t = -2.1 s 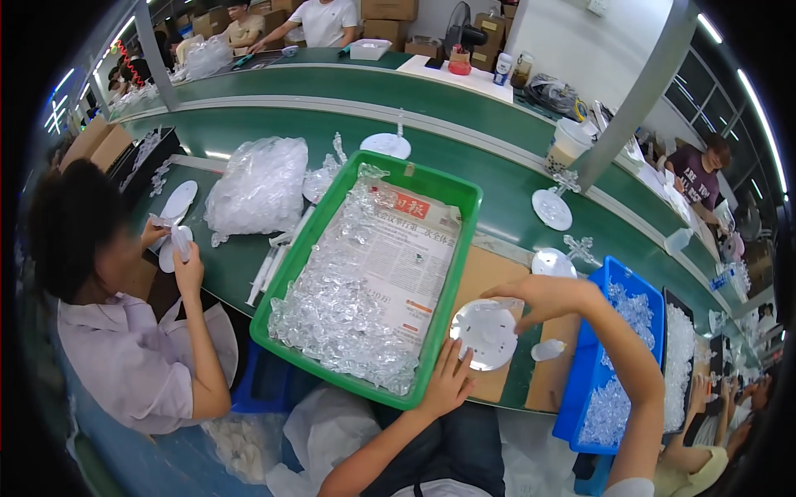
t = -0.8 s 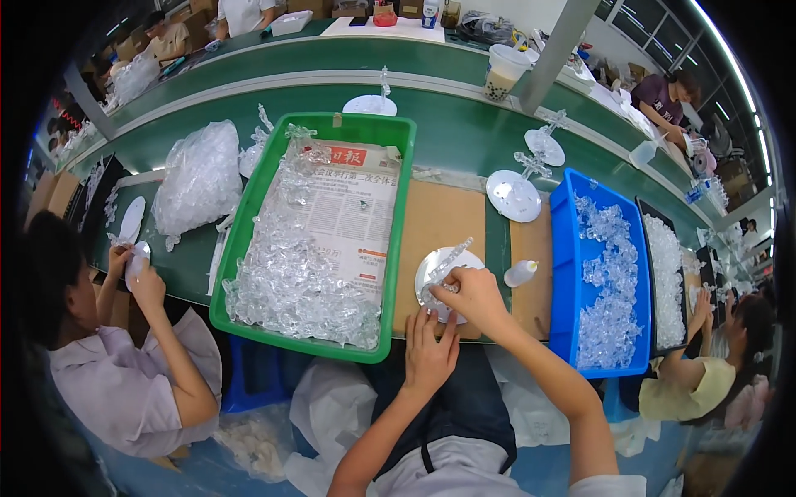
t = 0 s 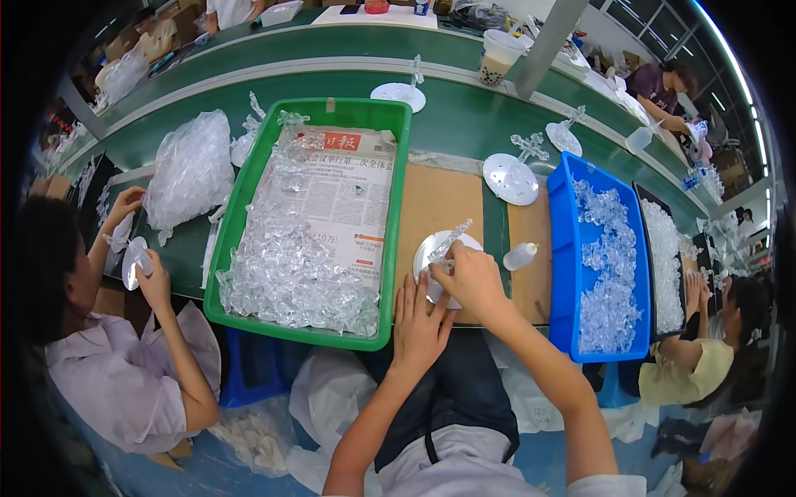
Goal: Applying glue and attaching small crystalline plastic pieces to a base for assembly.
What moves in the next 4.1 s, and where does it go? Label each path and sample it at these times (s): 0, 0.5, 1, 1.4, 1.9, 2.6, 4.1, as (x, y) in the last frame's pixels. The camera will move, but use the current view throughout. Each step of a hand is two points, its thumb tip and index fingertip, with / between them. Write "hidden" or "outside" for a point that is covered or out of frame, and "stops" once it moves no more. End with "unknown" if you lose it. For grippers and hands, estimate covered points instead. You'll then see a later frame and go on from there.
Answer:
white round base with crystal cross: (446, 265) (448, 264) (454, 261) (447, 269) (447, 269) (447, 269) (462, 275)
white round base with crystal cross: (398, 97) (398, 97) (398, 97) (398, 97) (490, 97) (470, 185) (451, 181)
small clear crystal figurine: (444, 266) (444, 265) (439, 265) hidden hidden hidden (465, 283)
left hand: (449, 314)/(449, 288) (449, 316)/(448, 285) (446, 316)/(441, 280) (440, 319)/(436, 286) (427, 324)/(429, 295) (414, 307)/(415, 283) (454, 327)/(457, 299)
right hand: (435, 266)/(453, 261) (435, 266)/(451, 263) (427, 269)/(444, 265) (486, 157)/(501, 150) (489, 76)/(489, 78) (471, 187)/(476, 170) (454, 289)/(471, 294)

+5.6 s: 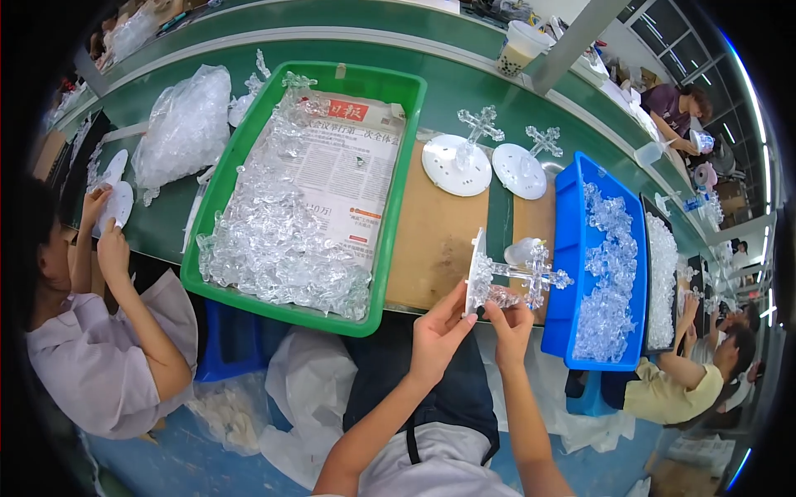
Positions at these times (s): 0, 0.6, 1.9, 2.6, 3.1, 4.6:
white round base with crystal cross: (479, 272) (471, 280) (457, 272) (435, 252) (428, 253) (438, 258)
small clear crystal figurine: (501, 296) (498, 304) (452, 296) (418, 271) (425, 249) hidden
left hand: (473, 317)/(461, 278) (463, 323)/(461, 297) (439, 309)/(432, 297) (405, 276)/(395, 257) (400, 270)/(383, 248) (443, 292)/(441, 263)
right hand: (486, 305)/(492, 289) (479, 314)/(485, 301) (453, 312)/(466, 298) (430, 299)/(443, 280) (580, 210)/(582, 194) (480, 268)/(492, 259)

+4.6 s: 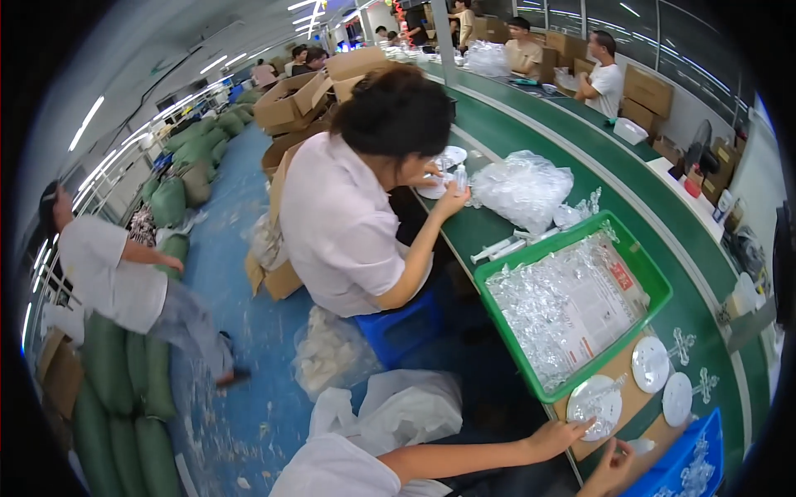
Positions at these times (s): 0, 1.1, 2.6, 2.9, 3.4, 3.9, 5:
small glue bottle with yellow nozzle: (638, 447) (566, 466) (581, 459) (583, 459) (583, 469) (562, 458) (568, 445)
left hand: (575, 431)/(594, 411) (565, 420)/(583, 405) (565, 418)/(582, 403) (566, 419)/(583, 405) (569, 424)/(588, 406) (576, 408)/(584, 390) (583, 403)/(588, 388)
right hand: (606, 439)/(616, 440) (555, 471)/(581, 460) (568, 462)/(589, 454) (569, 461)/(590, 454) (565, 473)/(589, 463) (543, 463)/(569, 454) (546, 449)/(568, 442)

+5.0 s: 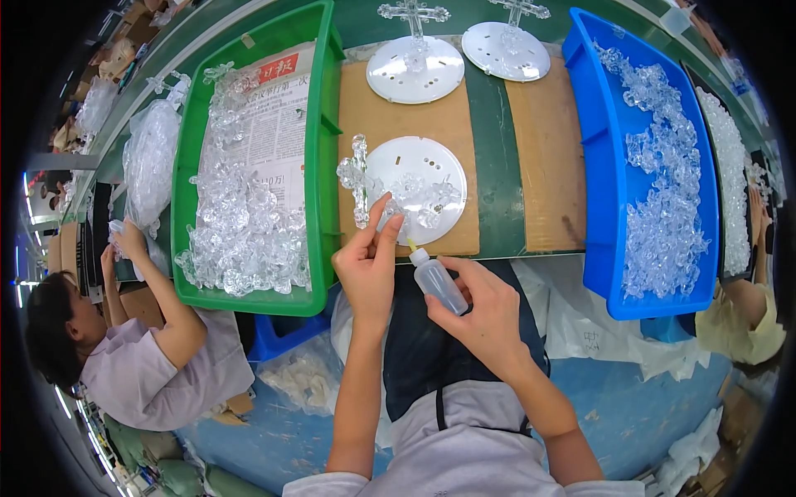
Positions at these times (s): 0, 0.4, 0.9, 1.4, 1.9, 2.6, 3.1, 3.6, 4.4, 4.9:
white round base with crystal cross: hidden hidden hidden hidden hidden (170, 67) (170, 67) (170, 67) (170, 67) outside
small glue bottle with yellow nozzle: (438, 283) (433, 286) (453, 297) (540, 173) (533, 175) stops
left hand: (398, 217)/(384, 195) (398, 218)/(382, 195) (399, 220)/(384, 196) (407, 250)/(387, 227) (443, 266)/(432, 237) (446, 262)/(437, 235) (445, 261)/(436, 234) (453, 256)/(438, 222) (454, 251)/(440, 212) (448, 257)/(440, 221)
right hand: (433, 297)/(446, 261) (428, 298)/(439, 263) (450, 311)/(460, 271) (522, 191)/(556, 163) (504, 226)/(524, 198) (448, 199)/(460, 176) (452, 198)/(460, 178) (452, 192)/(456, 184) outside outside

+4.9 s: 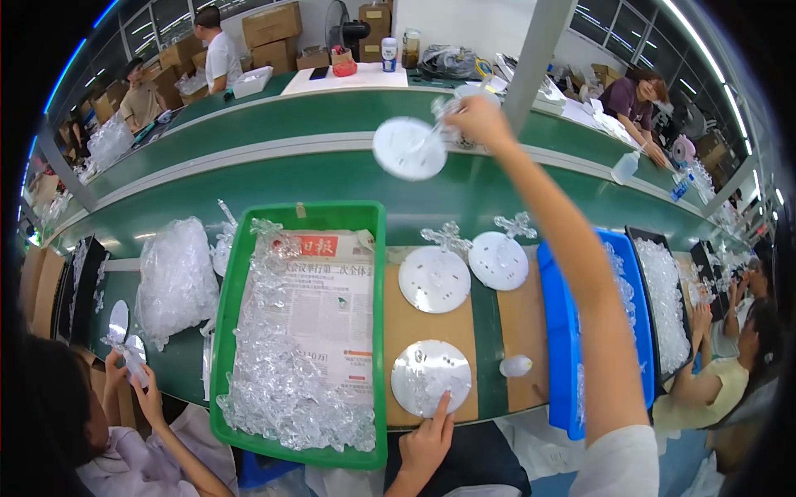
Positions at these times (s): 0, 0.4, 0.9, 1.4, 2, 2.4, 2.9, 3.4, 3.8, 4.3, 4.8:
white round base with crystal cross: (409, 148) (518, 302) (503, 306) stops
small glue bottle with yellow nozzle: (515, 365) (515, 365) (515, 365) (515, 365) (515, 365) (515, 365) (515, 365) (515, 365) (512, 363) (502, 407) (488, 432)
left hand: (450, 418)/(446, 394) (446, 413)/(443, 388) (446, 425)/(439, 406) (443, 429)/(440, 406) (443, 427)/(441, 405) (448, 416)/(436, 393) (438, 419)/(423, 398) (437, 409)/(426, 391) (431, 408)/(424, 390) (446, 417)/(441, 397) (444, 392)/(431, 379)
right hand: (450, 122)/(461, 118) (552, 269)/(561, 265) (510, 391)/(494, 371) (471, 383)/(458, 373) (472, 384)/(460, 373) (463, 383)/(459, 368) (456, 386)/(455, 375) (477, 403)/(481, 387) (500, 375)/(522, 351) (489, 418)/(507, 393) (474, 447)/(490, 419)

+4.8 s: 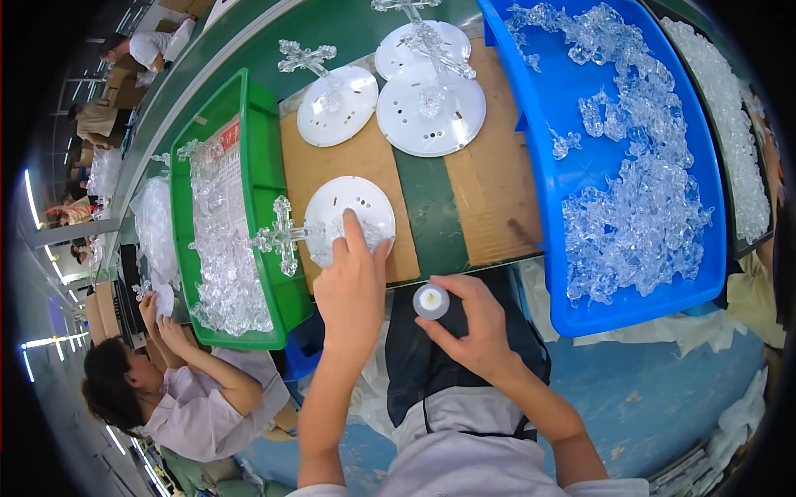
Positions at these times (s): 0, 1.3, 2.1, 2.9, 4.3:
white round base with crystal cross: (350, 221) (348, 224) (348, 225) (346, 223) (227, 81)
small glue bottle with yellow nozzle: (430, 302) (414, 304) (399, 295) (444, 208) (432, 192)
left hand: (376, 244)/(352, 230) (358, 239)/(348, 230) (360, 237)/(349, 227) (366, 237)/(352, 222) (270, 336)/(250, 320)
right hand: (425, 320)/(438, 280) (404, 318)/(423, 290) (389, 306)/(416, 289) (435, 226)/(460, 190) outside

